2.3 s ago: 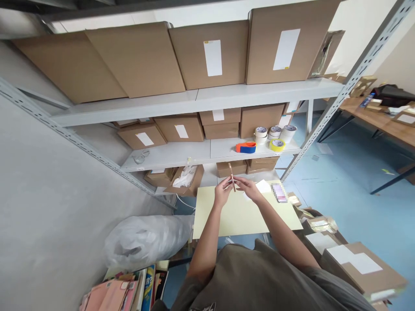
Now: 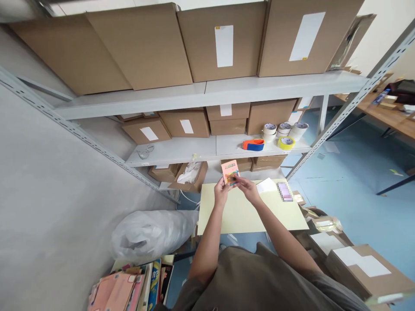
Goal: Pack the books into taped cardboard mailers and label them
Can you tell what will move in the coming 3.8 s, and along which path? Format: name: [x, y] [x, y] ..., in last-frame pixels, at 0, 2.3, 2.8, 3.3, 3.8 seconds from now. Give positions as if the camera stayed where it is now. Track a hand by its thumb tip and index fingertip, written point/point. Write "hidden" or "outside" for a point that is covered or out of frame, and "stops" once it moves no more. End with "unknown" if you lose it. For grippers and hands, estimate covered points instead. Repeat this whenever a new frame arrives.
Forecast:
small pink book: [230, 173] [207, 195] stops
orange and blue tape dispenser: [254, 145] [254, 145] [254, 145] [251, 146] [255, 167]
left hand: [232, 181]/[229, 174] [220, 176]/[216, 170] [249, 163]/[244, 156] [237, 167]/[232, 161] [227, 180]/[226, 175]
right hand: [238, 183]/[236, 177] [242, 177]/[242, 173] [261, 156]/[259, 149] [255, 149]/[252, 146] [259, 174]/[256, 172]

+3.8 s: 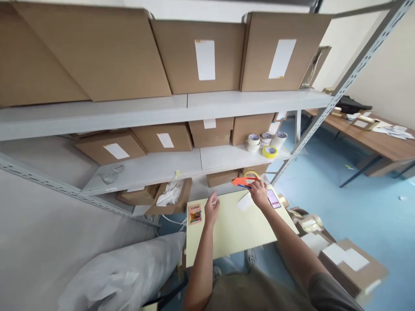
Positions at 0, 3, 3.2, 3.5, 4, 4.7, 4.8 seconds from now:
orange and blue tape dispenser: [246, 181] hidden hidden hidden [268, 221] stops
white foam wrapping sheet: hidden [132, 287] outside outside outside [225, 241] [232, 236]
right hand: [250, 188]/[247, 186] [132, 296]/[129, 284] outside/[98, 310] outside [106, 305]/[102, 305] [246, 231]/[235, 224] [255, 225]/[246, 215]

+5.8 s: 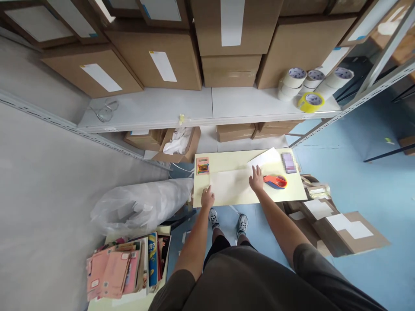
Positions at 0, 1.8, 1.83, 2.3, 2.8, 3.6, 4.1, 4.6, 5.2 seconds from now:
small pink book: [203, 166] [196, 170] [196, 169] [218, 184] [217, 184] [232, 181] [228, 182] [226, 181] [233, 184]
white foam wrapping sheet: [232, 186] [236, 186] [236, 186] [236, 186] [235, 185] [240, 180] [236, 182] [230, 182] [234, 184]
left hand: [212, 193]/[211, 186] [193, 177]/[195, 173] [193, 176]/[195, 172] [212, 191]/[211, 186] [212, 191]/[213, 189] [241, 198]/[240, 190] [225, 190]/[225, 187] [228, 187]/[225, 185] [229, 189]/[229, 185]
right hand: [252, 177]/[252, 167] [201, 178]/[201, 169] [202, 176]/[203, 168] [220, 186]/[223, 182] [223, 196]/[219, 188] [240, 188]/[238, 184] [235, 190]/[230, 187] [228, 186]/[226, 188] [238, 186]/[236, 184]

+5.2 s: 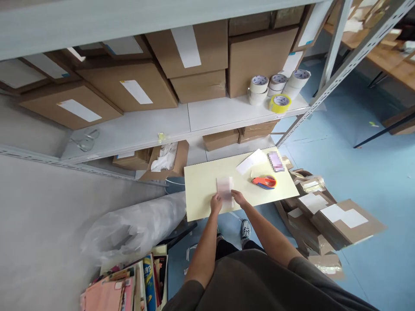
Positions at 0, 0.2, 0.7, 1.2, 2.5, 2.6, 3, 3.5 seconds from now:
small pink book: [224, 191] [214, 188] [191, 182] [196, 181] stops
white foam wrapping sheet: [226, 191] [214, 188] [192, 180] [196, 181] stops
left hand: [222, 197]/[222, 193] [213, 196]/[212, 192] [188, 190]/[189, 183] [179, 214]/[176, 206] unknown
right hand: [230, 192]/[228, 191] [217, 191]/[217, 190] [194, 182]/[197, 178] [192, 203]/[190, 193] outside outside outside outside

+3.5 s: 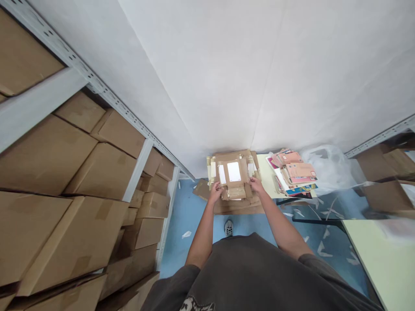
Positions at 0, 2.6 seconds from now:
small cardboard mailer with white labels: [233, 175] outside
left hand: [224, 188]/[221, 182] outside
right hand: [247, 182]/[247, 181] outside

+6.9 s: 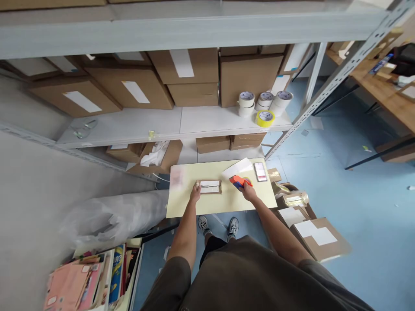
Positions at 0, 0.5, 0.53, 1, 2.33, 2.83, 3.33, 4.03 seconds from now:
orange and blue tape dispenser: [240, 182] [210, 188] [210, 187] hidden [216, 187] [213, 186] [214, 186] [226, 185]
small cardboard mailer with white labels: hidden hidden hidden [202, 189] [205, 189] [206, 188] [206, 187] [212, 186]
right hand: [239, 188]/[240, 185] [212, 192]/[214, 190] [212, 192]/[214, 190] unknown

